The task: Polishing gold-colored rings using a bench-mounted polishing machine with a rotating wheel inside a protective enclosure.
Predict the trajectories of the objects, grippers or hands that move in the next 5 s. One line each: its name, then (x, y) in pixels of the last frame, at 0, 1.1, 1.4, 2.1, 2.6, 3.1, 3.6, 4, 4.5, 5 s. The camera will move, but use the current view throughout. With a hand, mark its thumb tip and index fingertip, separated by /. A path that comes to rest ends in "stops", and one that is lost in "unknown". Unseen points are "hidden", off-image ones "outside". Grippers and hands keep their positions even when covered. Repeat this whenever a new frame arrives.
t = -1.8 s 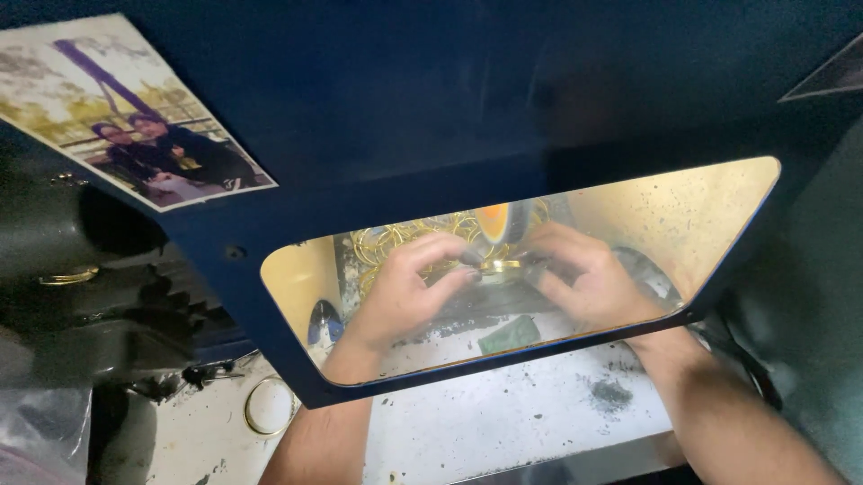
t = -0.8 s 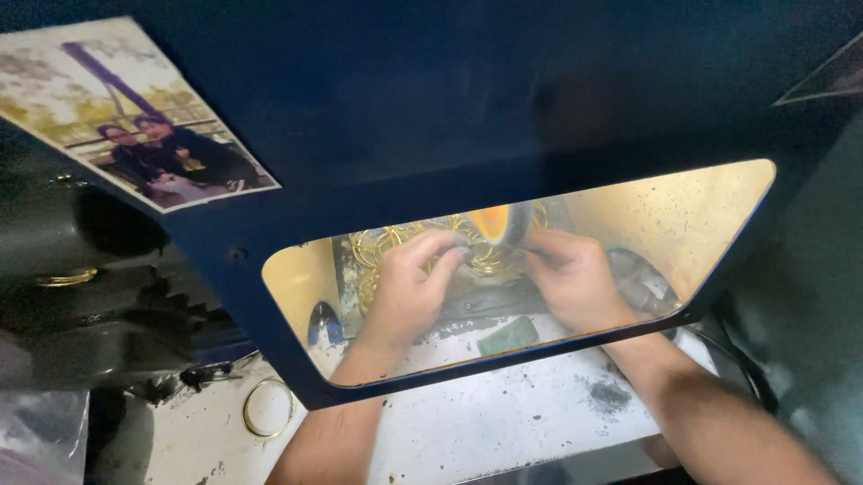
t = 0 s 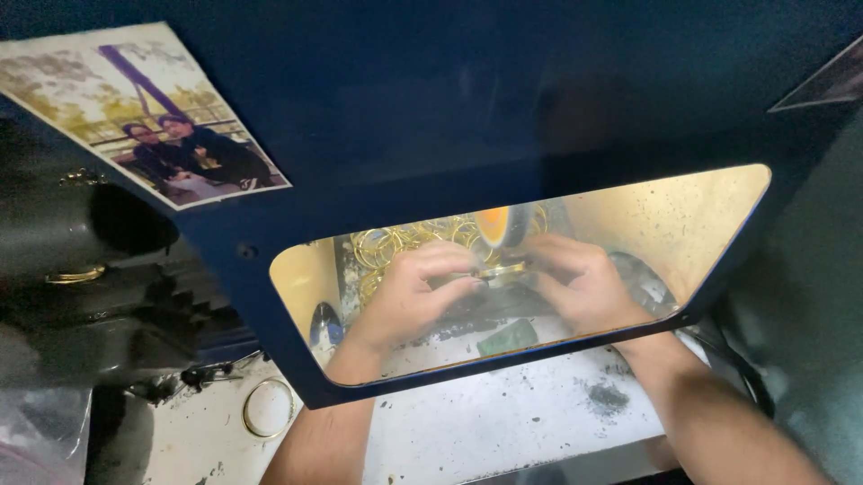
gold bangle: (500, 269) (502, 267) (500, 261) (491, 253) (493, 279) (498, 268) (488, 275) (502, 268) (498, 263) (494, 255)
left hand: (477, 280)/(486, 277) (473, 274)/(477, 256) (478, 268)/(482, 258) (461, 254)/(467, 246) (466, 268)/(479, 256) (497, 291)/(497, 270) (488, 302)/(484, 273) (483, 301)/(480, 265) (477, 272)/(481, 264) (474, 257)/(482, 247)
right hand: (522, 268)/(512, 261) (523, 269)/(512, 265) (527, 265)/(512, 249) (507, 248)/(491, 241) (512, 296)/(504, 294) (493, 291)/(500, 280) (505, 289)/(498, 276) (529, 266)/(520, 242) (518, 271)/(502, 250) (508, 262)/(489, 247)

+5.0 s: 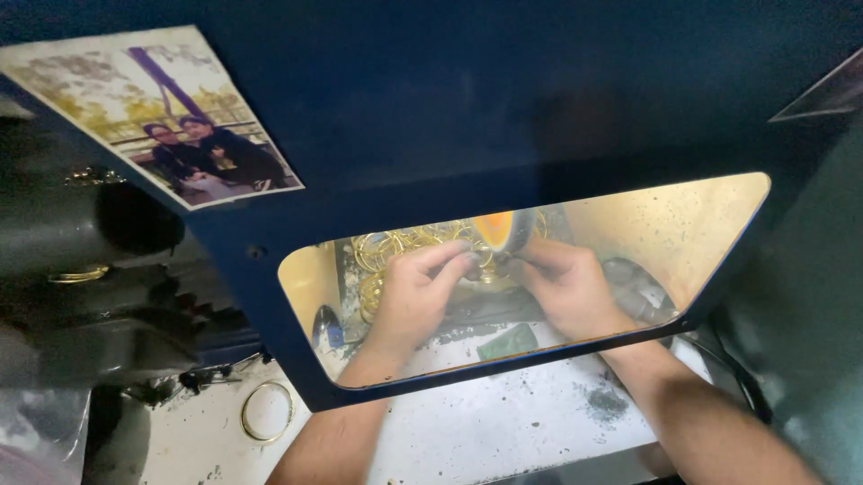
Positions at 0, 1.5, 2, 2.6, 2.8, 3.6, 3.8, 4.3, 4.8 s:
gold bangle: (494, 257) (502, 268) (490, 257) (494, 278) (493, 278) (497, 276) stops
left hand: (474, 259)/(482, 249) (480, 277)/(483, 259) (467, 258)/(470, 248) (475, 269)/(480, 250) (479, 265)/(479, 253) (488, 254)/(481, 252) (489, 255)/(477, 248) (495, 257)/(478, 247) (489, 262)/(480, 254)
right hand: (507, 264)/(489, 249) (522, 270)/(508, 263) (509, 262)/(493, 265) (516, 294)/(501, 293) (508, 296)/(501, 295) (525, 310)/(493, 281) (532, 295)/(491, 271) (523, 310)/(500, 271) (521, 299)/(495, 264)

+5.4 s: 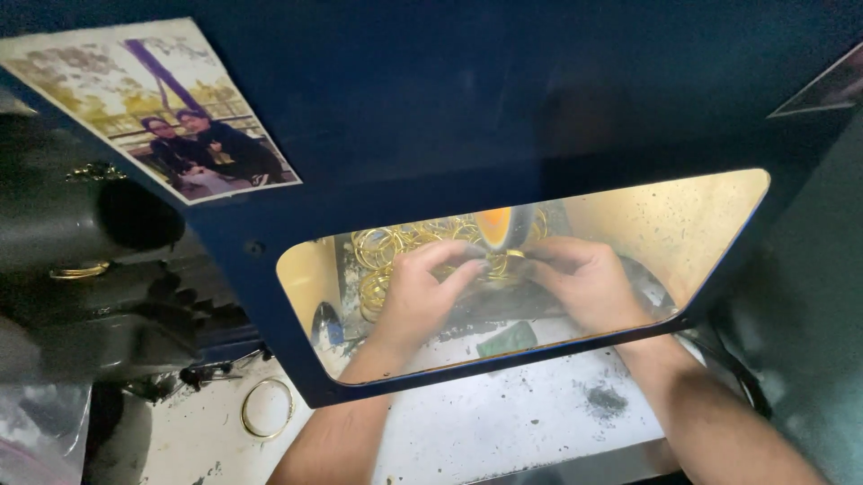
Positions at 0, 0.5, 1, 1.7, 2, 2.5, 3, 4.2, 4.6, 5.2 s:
gold bangle: (504, 259) (493, 255) (508, 353) (512, 352) (507, 363) (507, 365) (509, 350) (510, 279) stops
left hand: (484, 264)/(484, 255) (472, 251)/(474, 245) (501, 352)/(511, 329) (513, 362)/(528, 295) (497, 361)/(519, 292) (497, 351)/(515, 286) (491, 341)/(517, 286) (495, 297)/(501, 281) (499, 297)/(500, 284) (494, 289)/(493, 284)
right hand: (517, 268)/(512, 253) (505, 258)/(498, 246) (542, 391)/(538, 395) (539, 368)/(506, 362) (549, 393)/(534, 377) (545, 422)/(571, 387) (532, 401)/(510, 387) (518, 284)/(542, 277) (512, 284)/(534, 278) (516, 286)/(524, 269)

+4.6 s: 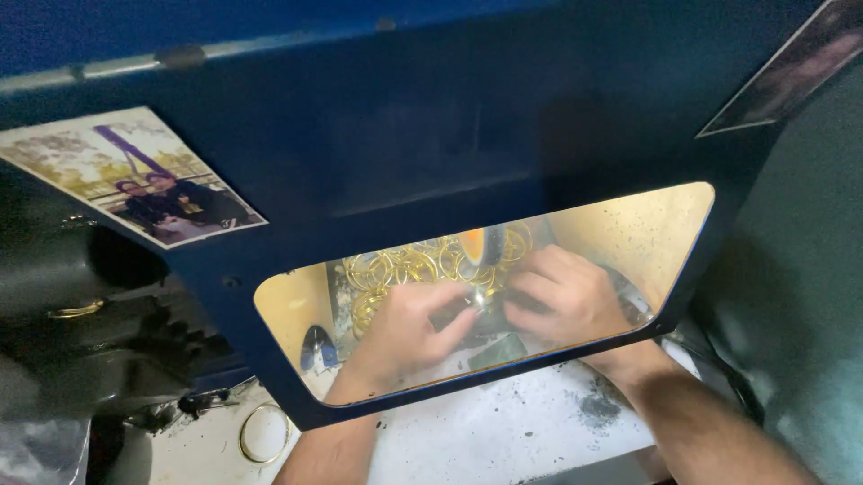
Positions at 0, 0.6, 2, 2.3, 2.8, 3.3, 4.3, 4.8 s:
left hand: (479, 312)/(480, 300) (474, 305)/(474, 300) (474, 310)/(482, 307) (478, 318)/(483, 316) (484, 315)/(480, 322) (480, 310)/(474, 317) (470, 306)/(478, 285) (453, 287)/(465, 280)
right hand: (495, 299)/(515, 291) (498, 300)/(505, 283) (510, 299)/(498, 286) (506, 308)/(498, 300) (504, 309)/(511, 311) (506, 301)/(510, 305) (499, 296)/(497, 290) (484, 294)/(480, 283)

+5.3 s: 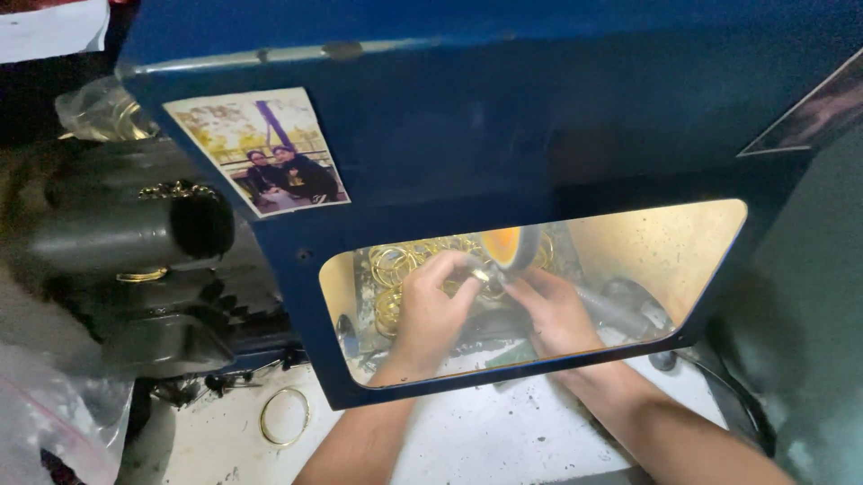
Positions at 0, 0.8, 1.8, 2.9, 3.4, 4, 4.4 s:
gold bangle: (489, 280) (496, 289) (254, 431) stops
left hand: (474, 278)/(485, 268) (488, 287)/(492, 279) (266, 454)/(257, 454) (496, 281)/(497, 270) (484, 274)/(496, 272) (490, 286)/(495, 278) (486, 284)/(494, 281)
right hand: (493, 273)/(491, 268) (498, 290)/(497, 281) (515, 325)/(495, 300) (522, 281)/(511, 275) (526, 272)/(510, 264) (518, 273)/(502, 271) (517, 273)/(500, 276)

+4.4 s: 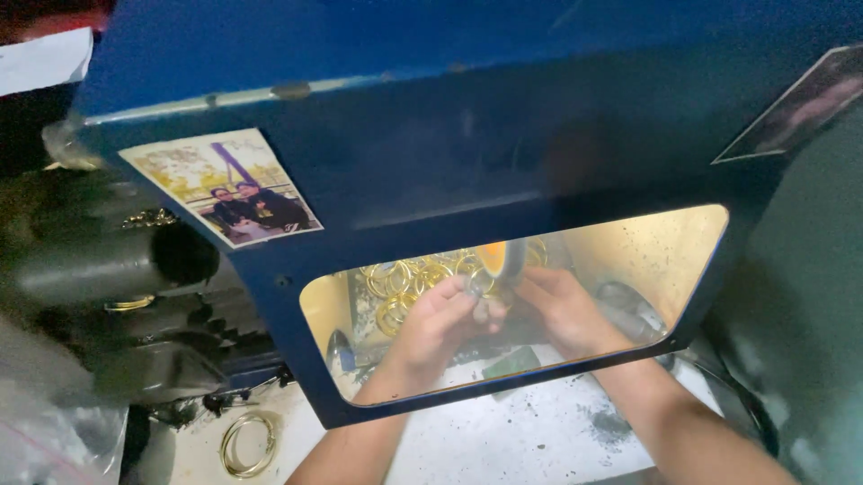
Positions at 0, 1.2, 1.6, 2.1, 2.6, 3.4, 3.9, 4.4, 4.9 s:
left hand: (478, 293)/(485, 289) (480, 302)/(487, 292) (478, 290)/(485, 286) (470, 291)/(473, 283) (464, 284)/(470, 276) (490, 309)/(489, 278) (488, 306)/(499, 289) (476, 290)/(482, 284) (480, 303)/(493, 305)

